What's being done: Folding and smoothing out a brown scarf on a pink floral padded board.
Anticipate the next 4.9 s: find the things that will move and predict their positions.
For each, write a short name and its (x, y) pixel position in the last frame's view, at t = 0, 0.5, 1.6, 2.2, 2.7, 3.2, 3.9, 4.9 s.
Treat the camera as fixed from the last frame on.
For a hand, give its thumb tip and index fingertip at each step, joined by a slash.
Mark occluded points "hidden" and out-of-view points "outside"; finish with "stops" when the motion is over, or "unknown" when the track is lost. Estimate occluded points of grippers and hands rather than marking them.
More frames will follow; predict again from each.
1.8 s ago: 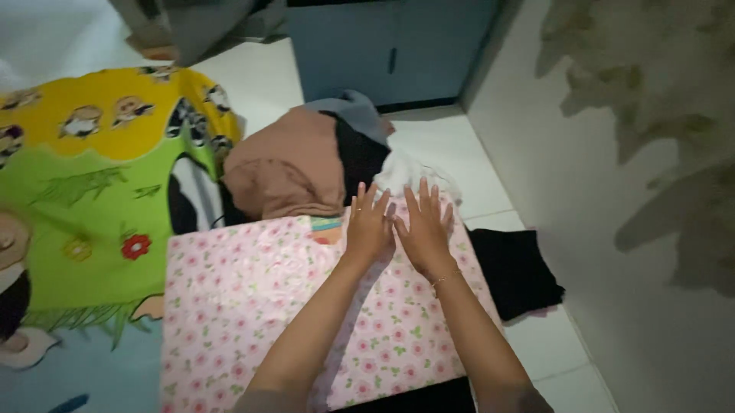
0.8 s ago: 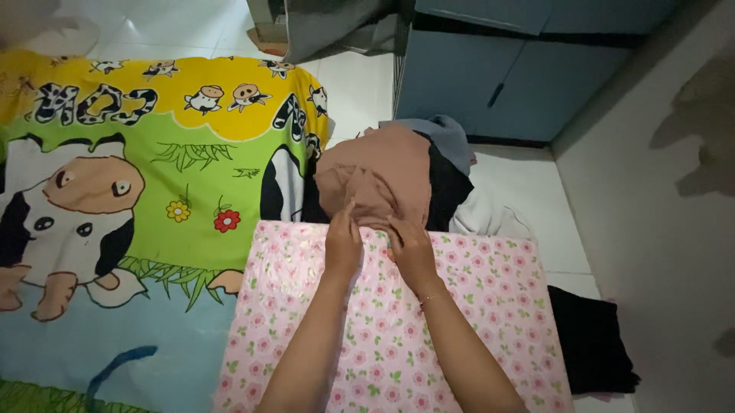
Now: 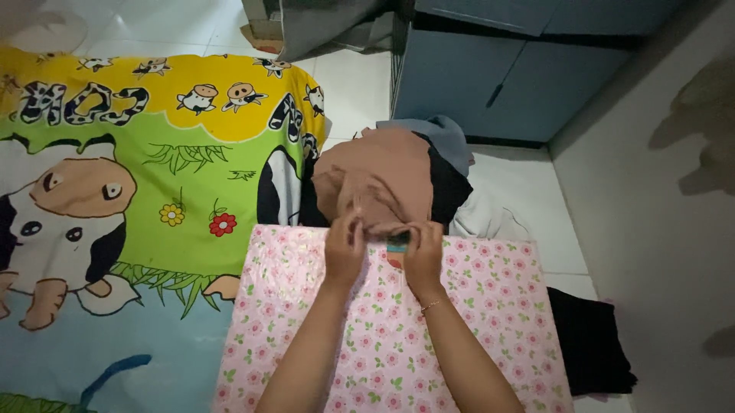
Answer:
brown scarf: (376, 181) (367, 192) (372, 204) (397, 209) (397, 217) (398, 216) (425, 231) (425, 229)
left hand: (360, 227)/(358, 212) (375, 239)/(360, 213) (285, 233)/(275, 226) (281, 219)/(277, 211) (345, 230)/(345, 217) (377, 247)/(379, 235) (299, 216)/(303, 214) (338, 241)/(337, 236)
right hand: (413, 230)/(413, 226) (379, 246)/(388, 239) (484, 227)/(477, 231) (567, 229)/(562, 237) (504, 236)/(515, 224) (431, 252)/(433, 236) (558, 250)/(562, 238) (488, 246)/(487, 241)

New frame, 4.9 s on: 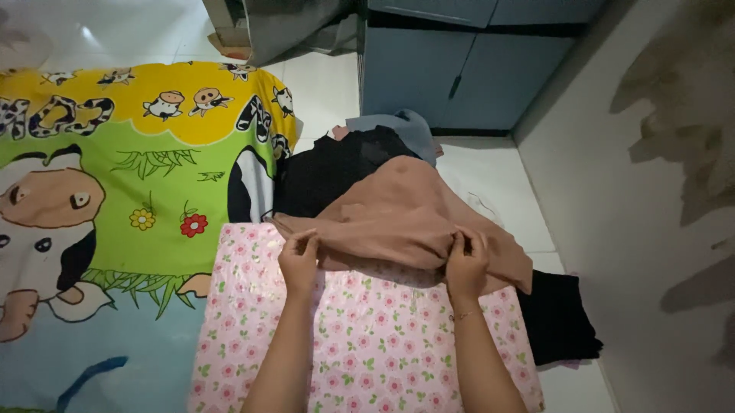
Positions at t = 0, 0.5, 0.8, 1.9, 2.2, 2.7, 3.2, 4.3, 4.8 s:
brown scarf: (402, 223) (406, 226) (405, 227) (400, 231) (400, 229) (404, 232) (404, 232) (397, 245) (399, 245)
left hand: (315, 237)/(314, 233) (369, 259)/(376, 259) (367, 260)/(373, 257) (297, 235)/(301, 228) (291, 234)/(293, 227) (389, 270)/(386, 260) (358, 248)/(357, 247) (287, 241)/(281, 233) (376, 245)/(369, 225)
right hand: (458, 233)/(457, 229) (398, 257)/(392, 247) (383, 262)/(378, 257) (397, 260)/(397, 254) (434, 245)/(427, 245) (415, 260)/(415, 281) (402, 259)/(413, 249) (487, 237)/(499, 238) (398, 249)/(403, 221)

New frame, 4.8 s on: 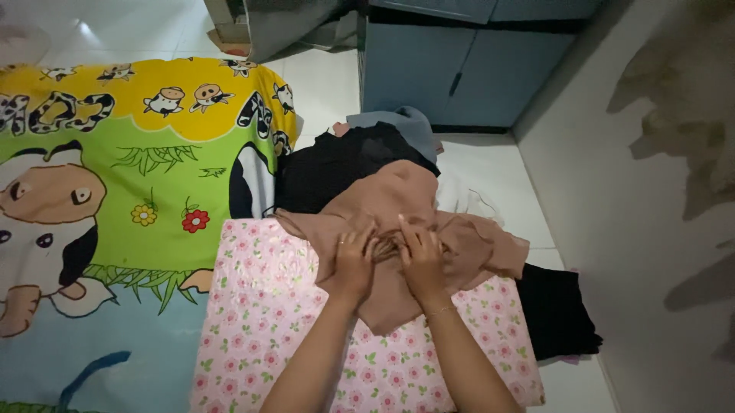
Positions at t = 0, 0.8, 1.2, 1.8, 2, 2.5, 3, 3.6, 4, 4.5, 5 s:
brown scarf: (399, 241) (396, 240) (394, 241) (392, 251) (390, 251) (387, 251) (408, 257) (430, 260) (436, 262) (409, 254) (422, 261)
left hand: (375, 241)/(369, 221) (296, 241)/(287, 219) (375, 238)/(376, 221) (254, 233)/(254, 231) (266, 230)/(261, 229) (358, 233)/(350, 212) (287, 225)/(285, 227) (340, 229)/(335, 220) (341, 235)/(337, 233) (263, 227)/(260, 225) (381, 251)/(386, 237)
right hand: (398, 245)/(402, 217) (472, 232)/(479, 218) (393, 232)/(393, 218) (504, 224)/(503, 218) (497, 225)/(500, 218) (392, 239)/(394, 230) (528, 232)/(530, 228) (415, 213)/(411, 204) (392, 220)/(398, 218) (526, 196)/(526, 189) (405, 230)/(405, 219)

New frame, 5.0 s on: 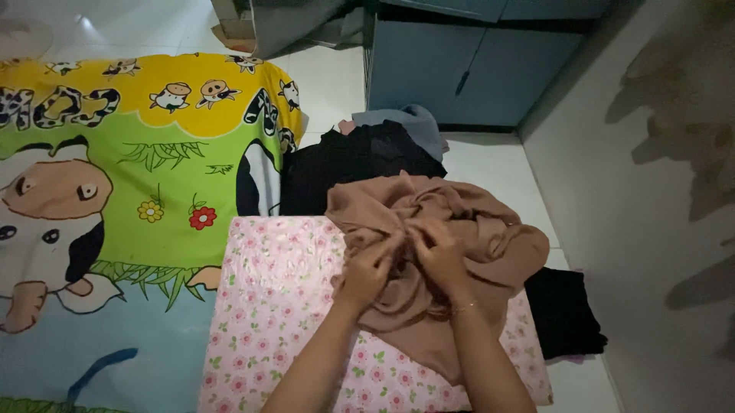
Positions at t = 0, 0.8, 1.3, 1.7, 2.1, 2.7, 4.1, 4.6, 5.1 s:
left hand: (389, 251)/(395, 236) (371, 257)/(362, 224) (379, 261)/(374, 233) (382, 252)/(382, 241) (376, 255)/(373, 244) (331, 244)/(330, 229) (330, 239)/(334, 236) (331, 236)/(333, 234) (347, 246)/(348, 242)
right hand: (414, 229)/(414, 219) (397, 253)/(408, 243) (401, 249)/(404, 243) (402, 251)/(396, 248) (415, 250)/(409, 245) (450, 241)/(448, 237) (380, 247)/(378, 236) (369, 267)/(378, 260) (371, 237)/(372, 235)

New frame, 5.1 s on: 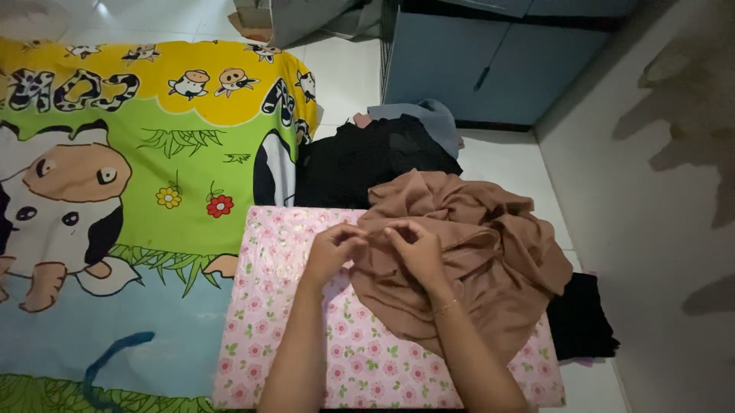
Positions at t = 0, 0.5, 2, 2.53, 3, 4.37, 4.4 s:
brown scarf: (459, 258) (459, 260) (460, 259) (461, 260) (462, 260) (439, 267) (439, 267)
left hand: (361, 239)/(362, 235) (371, 240)/(371, 228) (372, 243)/(369, 230) (369, 243)/(371, 236) (372, 246)/(372, 238) (298, 219)/(299, 213) (296, 218)/(296, 211)
right hand: (387, 231)/(387, 229) (380, 247)/(379, 238) (385, 249)/(389, 241) (388, 248)/(393, 239) (397, 246)/(403, 237) (536, 225)/(546, 225) (542, 225)/(552, 225)

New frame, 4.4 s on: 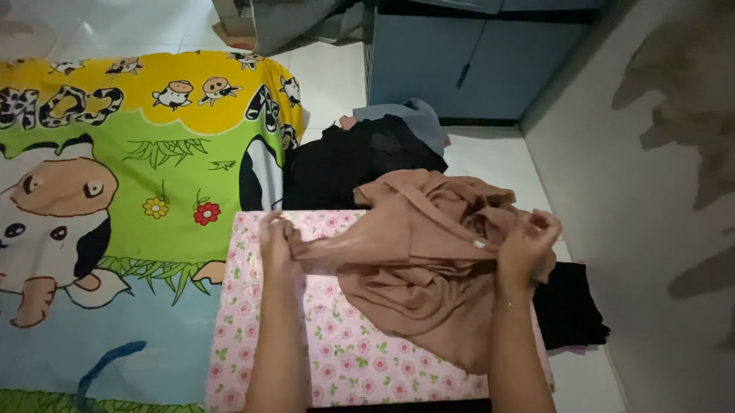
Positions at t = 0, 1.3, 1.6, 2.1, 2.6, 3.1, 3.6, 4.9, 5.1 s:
brown scarf: (427, 262) (428, 260) (422, 261) (423, 262) (417, 260) (415, 261) (413, 260) (414, 267) (412, 230)
left hand: (284, 220)/(284, 213) (278, 192)/(282, 196) (241, 186)/(239, 183) (389, 201)/(393, 182) (388, 194)/(389, 193) (249, 178)/(256, 176) (388, 202)/(394, 174) (385, 239)/(381, 220) (374, 198)/(374, 177)
right hand: (525, 214)/(535, 214) (531, 192)/(528, 186) (528, 188)/(530, 189) (394, 220)/(404, 197) (449, 193)/(444, 198) (470, 210)/(471, 202) (422, 195)/(425, 176) (445, 229)/(452, 191) (455, 191)/(450, 177)

